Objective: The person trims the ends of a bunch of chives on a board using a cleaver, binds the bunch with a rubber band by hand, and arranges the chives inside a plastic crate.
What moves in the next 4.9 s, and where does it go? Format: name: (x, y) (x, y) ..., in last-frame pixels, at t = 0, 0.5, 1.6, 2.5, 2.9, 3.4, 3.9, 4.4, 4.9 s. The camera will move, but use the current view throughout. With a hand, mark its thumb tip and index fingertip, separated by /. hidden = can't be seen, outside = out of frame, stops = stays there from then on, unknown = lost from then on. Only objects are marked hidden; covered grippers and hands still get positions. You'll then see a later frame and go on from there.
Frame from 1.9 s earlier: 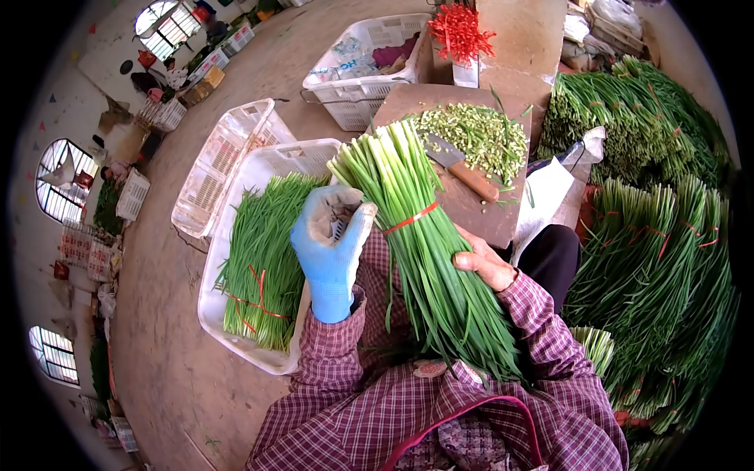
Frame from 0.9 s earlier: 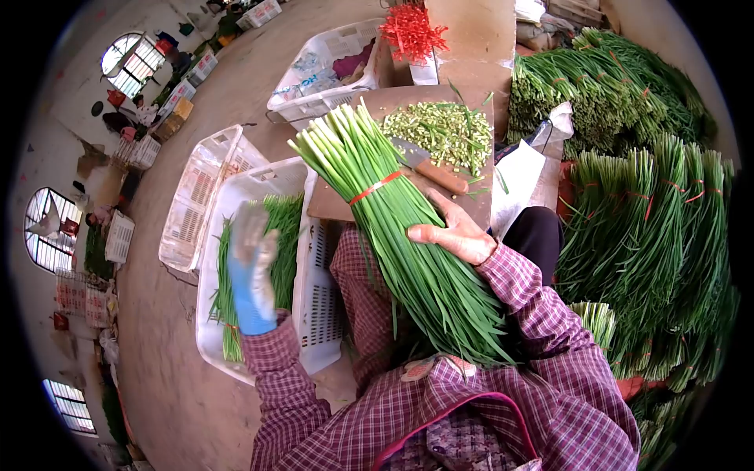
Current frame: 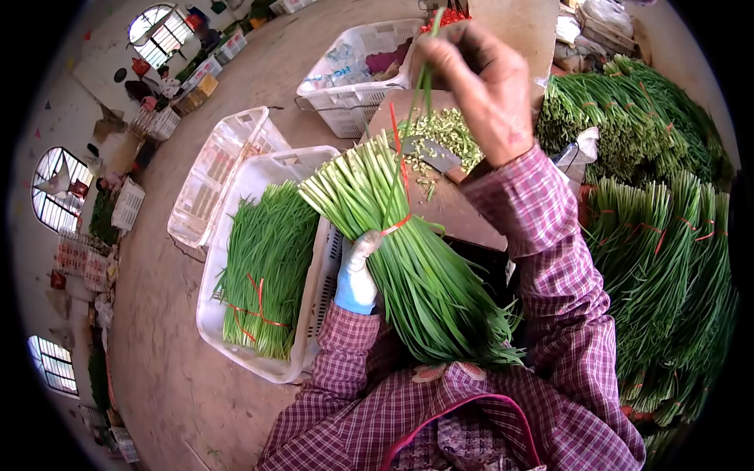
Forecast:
chive bunch tied with a red band: (406, 257) (399, 261) (404, 261) (372, 237) (289, 193) (211, 201) (211, 259) (243, 268) (246, 272)
left hand: (357, 240)/(366, 227) (355, 244)/(366, 235) (365, 249)/(374, 224) (343, 226)/(337, 197) (245, 227)/(231, 176) (224, 294)/(225, 300) (232, 298)/(241, 311) (224, 294)/(227, 301) (223, 291)/(224, 294)
right hand: (427, 41)/(435, 57) (586, 29)/(595, 32) (398, 156)/(419, 146) (371, 249)/(377, 141) (317, 233)/(304, 145) (226, 197)/(184, 191) (208, 265)/(180, 271) (237, 282)/(216, 283) (236, 264)/(228, 257)

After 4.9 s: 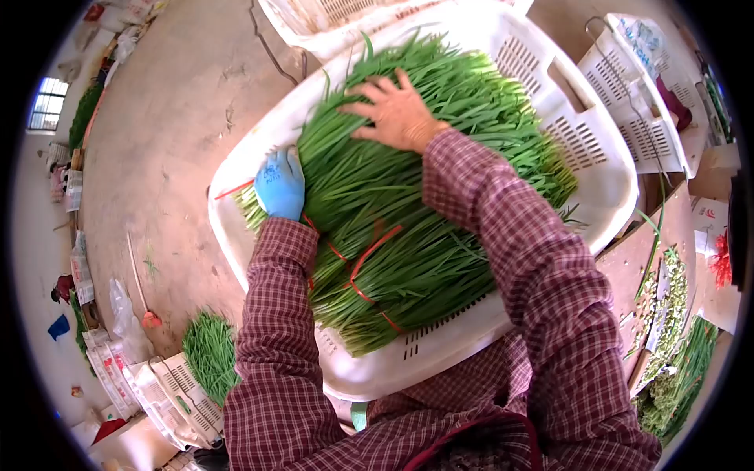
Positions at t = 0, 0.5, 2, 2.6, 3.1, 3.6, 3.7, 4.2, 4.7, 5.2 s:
chive bunch tied with a red band: (348, 135) (360, 125) (368, 132) (354, 134) stops
left hand: (292, 152)/(288, 151) (298, 145)/(291, 134) (394, 130)/(369, 102) (393, 129)/(369, 101) (395, 128)/(368, 101) (478, 186)/(457, 137) (487, 187)/(468, 140) stops
right hand: (353, 131)/(342, 105) (523, 110)/(525, 85) (503, 97)/(500, 89) (514, 144)/(511, 135) (608, 147)/(605, 144) (612, 389)/(611, 378) (618, 369)/(617, 360) (523, 142)/(518, 134) (503, 143)/(507, 140) (634, 192)/(617, 203)

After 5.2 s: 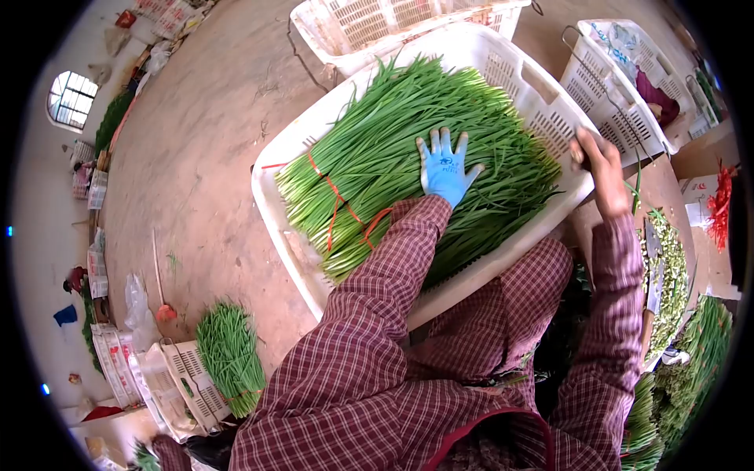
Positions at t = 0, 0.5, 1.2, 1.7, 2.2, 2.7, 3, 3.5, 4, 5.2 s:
right hand: (579, 132)/(571, 147) (616, 342)/(606, 322) (577, 402)/(572, 386) (583, 411)/(580, 401) (578, 391)/(573, 382) (574, 391)/(571, 382) (574, 389)/(570, 381) (574, 384)/(570, 376) (571, 382)/(568, 373) (569, 379)/(567, 371)

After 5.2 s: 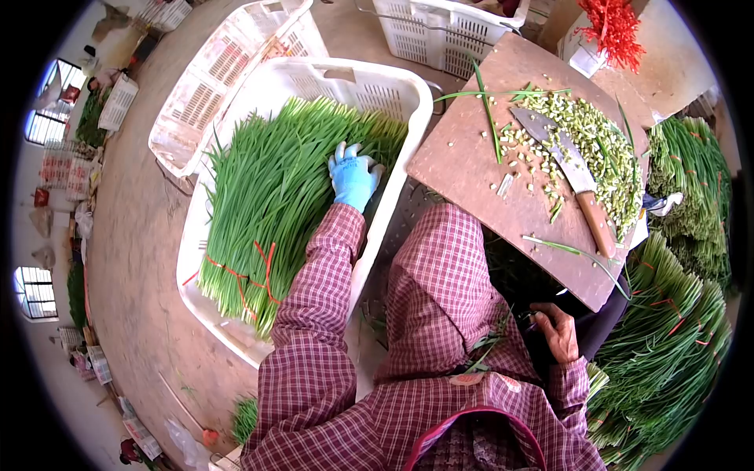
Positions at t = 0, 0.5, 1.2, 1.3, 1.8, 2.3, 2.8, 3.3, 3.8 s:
left hand: (380, 169)/(374, 166) (379, 165)/(375, 164) (371, 153)/(366, 155) (375, 147)/(371, 147) (370, 152)/(372, 147) (354, 183)/(349, 183) (353, 175)/(341, 163) (349, 180)/(339, 176) (328, 179)/(327, 175)
right hand: (539, 314)/(534, 307) (538, 315)/(534, 307) (538, 313)/(533, 306) (536, 313)/(530, 306) (538, 313)/(533, 305) (536, 313)/(532, 305) (536, 314)/(532, 305) (538, 312)/(533, 303) (401, 178)/(411, 177)

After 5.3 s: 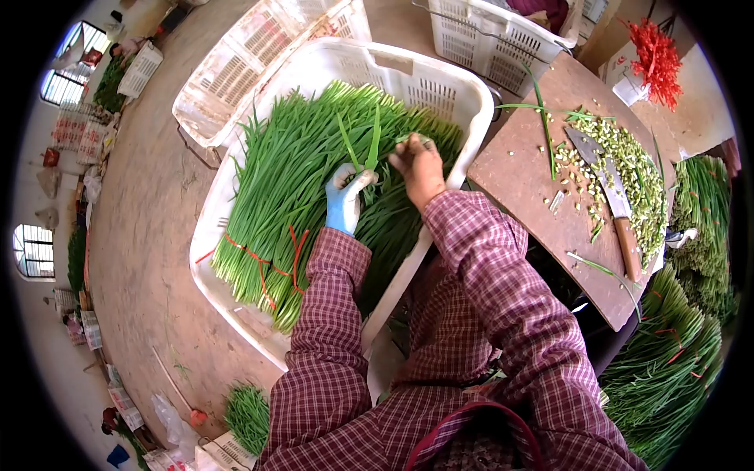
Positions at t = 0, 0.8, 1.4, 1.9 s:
left hand: (368, 174)/(365, 169) (380, 180)/(376, 170) (381, 180)/(378, 174) (386, 177)/(380, 175)
right hand: (408, 135)/(404, 137) (386, 171)/(384, 161) (395, 147)/(397, 148) (385, 162)/(390, 163)

